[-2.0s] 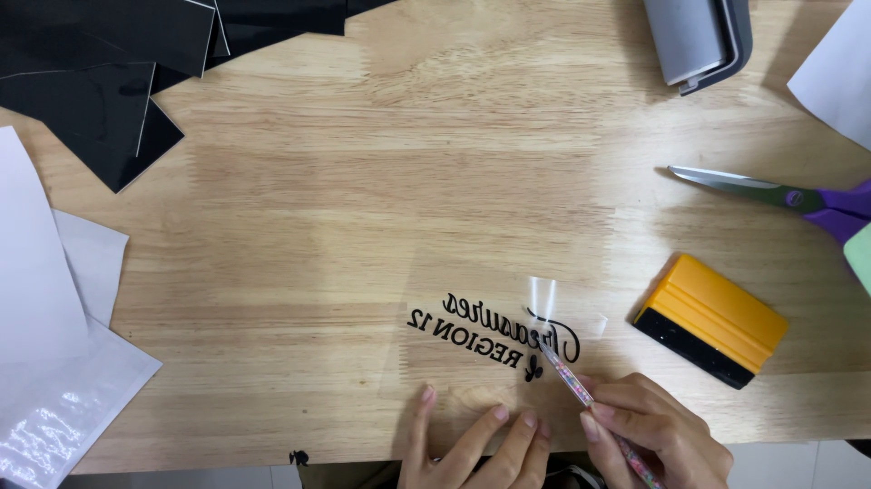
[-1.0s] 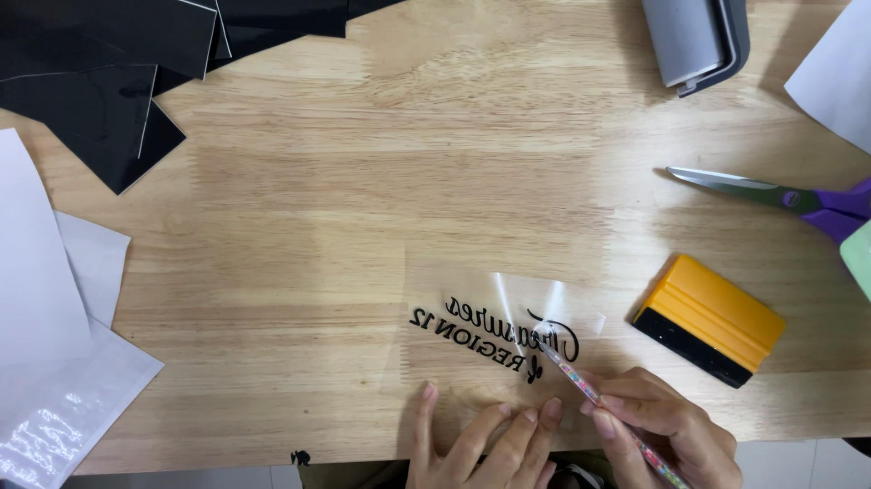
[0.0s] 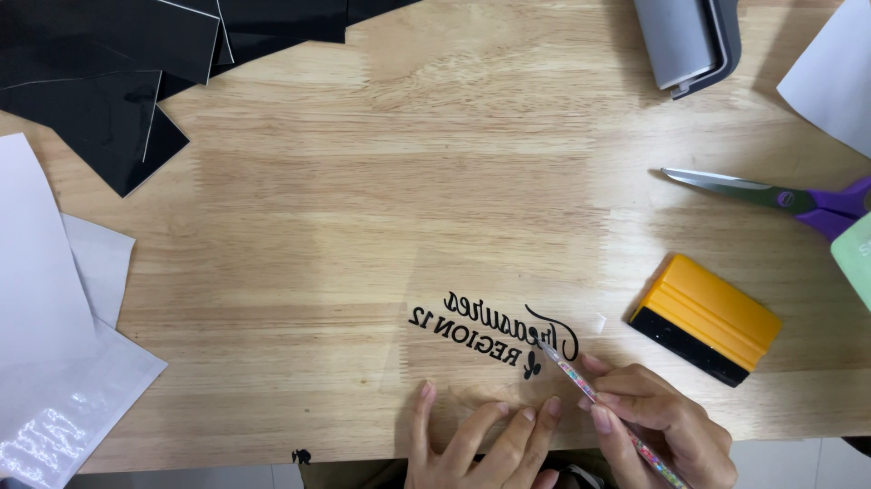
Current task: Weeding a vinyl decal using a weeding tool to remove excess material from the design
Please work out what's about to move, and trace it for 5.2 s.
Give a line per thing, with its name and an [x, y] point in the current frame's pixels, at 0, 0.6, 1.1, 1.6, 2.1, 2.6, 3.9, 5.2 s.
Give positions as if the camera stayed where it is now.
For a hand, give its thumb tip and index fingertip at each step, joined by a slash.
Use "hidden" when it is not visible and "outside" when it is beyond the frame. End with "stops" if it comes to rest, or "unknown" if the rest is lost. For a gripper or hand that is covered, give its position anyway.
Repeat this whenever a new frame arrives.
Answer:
glittery weeding pen: [610, 413] [612, 415] [628, 412] [630, 450] [627, 439] [624, 441] [629, 446] [626, 428]
clear sheet with black vinyl lettering: [495, 333] [496, 333] [497, 334] [502, 340] [514, 336] [518, 334] [516, 338] [488, 343]
left hand: [562, 476]/[555, 402] [561, 476]/[554, 401] [565, 477]/[559, 410] [576, 488]/[551, 434] [483, 439]/[476, 409] [550, 343]/[549, 330] [523, 350]/[523, 340] [289, 474]/[302, 462]
right hand: [593, 405]/[598, 403] [592, 405]/[598, 398] [612, 436]/[616, 392] [587, 437]/[603, 432] [568, 414]/[600, 408] [570, 413]/[596, 407] [576, 416]/[597, 404] [566, 404]/[601, 382]

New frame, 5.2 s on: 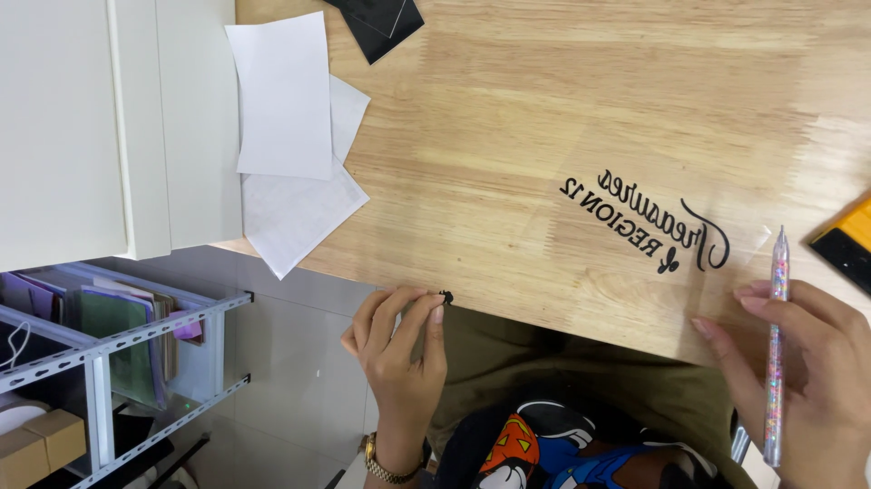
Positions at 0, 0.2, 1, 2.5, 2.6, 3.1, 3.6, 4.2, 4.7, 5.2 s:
glittery weeding pen: [776, 348] [774, 349] [769, 349] [764, 347] [764, 348] [759, 348] [757, 348] [753, 352] stops
left hand: [432, 306]/[444, 301] [434, 303]/[440, 296] [428, 321]/[439, 321] [432, 313]/[435, 311] [429, 314]/[437, 313] [434, 298]/[438, 302] [442, 292]/[426, 279] [427, 318]/[438, 318] [408, 295]/[428, 309] [425, 286]/[426, 315]
right hand: [703, 320]/[755, 295] [702, 321]/[756, 300] [702, 317]/[752, 300] [702, 312]/[743, 300] [702, 313]/[742, 301] [699, 312]/[739, 301] [699, 314]/[738, 300] [693, 316]/[732, 304] stops

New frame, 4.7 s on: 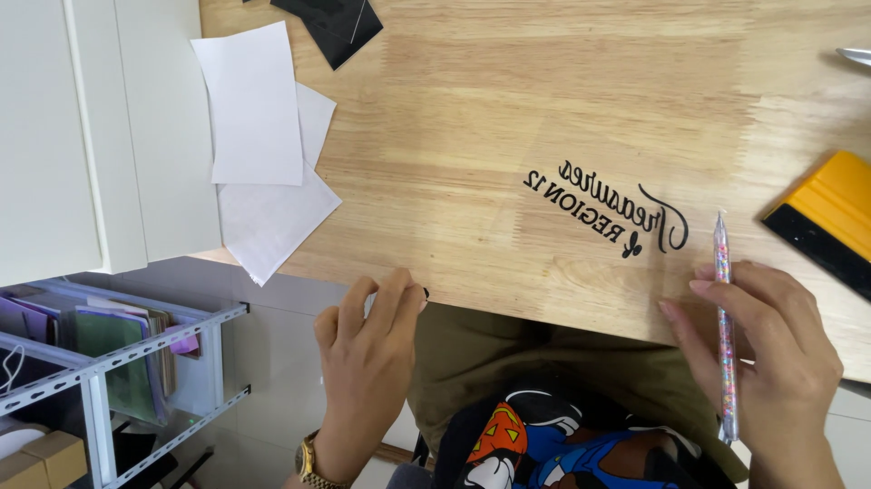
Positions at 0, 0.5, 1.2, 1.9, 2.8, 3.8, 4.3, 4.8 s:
glittery weeding pen: [725, 329] [725, 328] [727, 335] [740, 360] [664, 312] stops
clear sheet with black vinyl lettering: [604, 213] [604, 213] [604, 213] [604, 213] [589, 195] stops
left hand: [390, 293]/[411, 306] [406, 283]/[408, 312] [400, 303]/[401, 301] [632, 276]/[599, 244] [615, 260]/[600, 250] [626, 266]/[613, 250] stops
right hand: [669, 300]/[704, 284] [669, 297]/[702, 284] [670, 301]/[703, 285] [680, 312]/[701, 301] [647, 326]/[657, 309] [637, 323]/[653, 303] stops

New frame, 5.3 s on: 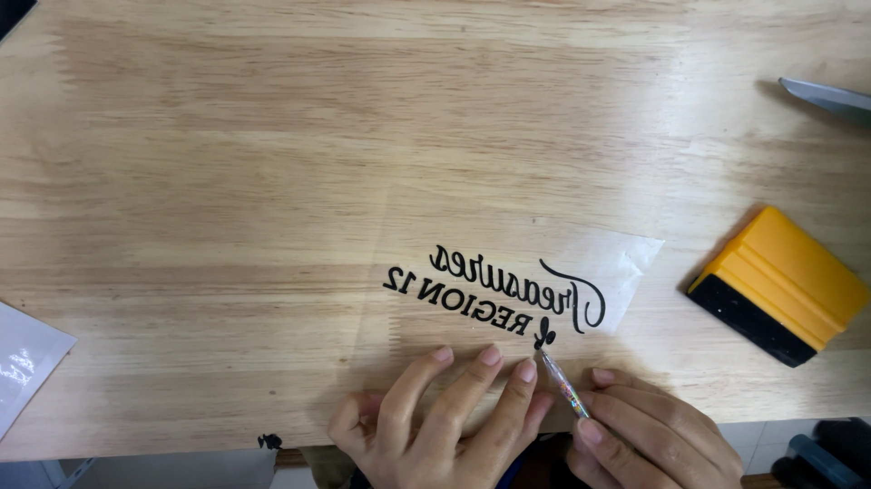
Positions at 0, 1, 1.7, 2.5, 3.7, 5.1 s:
glittery weeding pen: [588, 421] [724, 459] [600, 450] [611, 450] outside outside
clear sheet with black vinyl lettering: [493, 296] [498, 304] [477, 346] [477, 334] [507, 377] [487, 348]
left hand: [549, 392]/[531, 368] [565, 453]/[527, 383] [487, 435]/[479, 442] [482, 433]/[473, 427] outside/[494, 480] outside
right hand: [567, 436]/[585, 419] outside/[683, 464] [539, 400]/[554, 437] [544, 396]/[566, 440] outside outside

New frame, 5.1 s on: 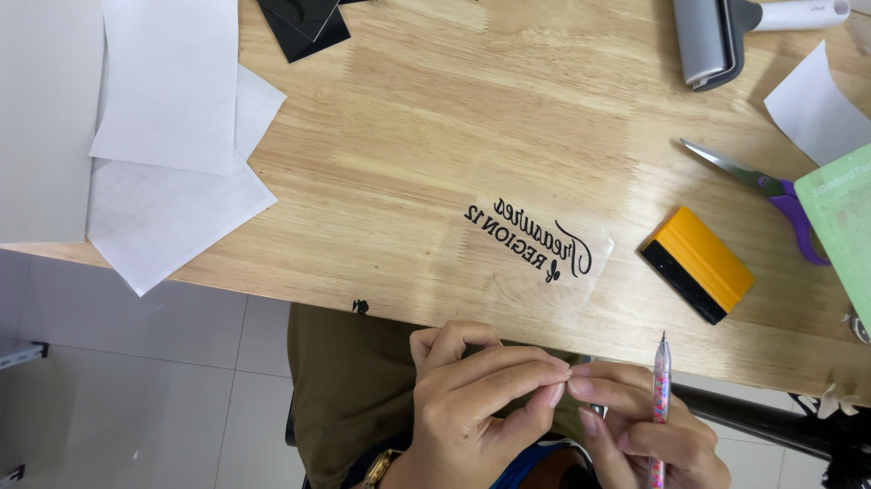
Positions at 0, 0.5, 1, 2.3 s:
glittery weeding pen: [659, 428] [674, 402] [671, 388] [669, 371]
left hand: [560, 371]/[565, 378] [406, 333]/[406, 330] [324, 296]/[336, 308] [462, 345]/[444, 342]
right hand: [587, 411]/[628, 444] [605, 399]/[639, 426] [613, 376]/[644, 404] [672, 362]/[634, 323]

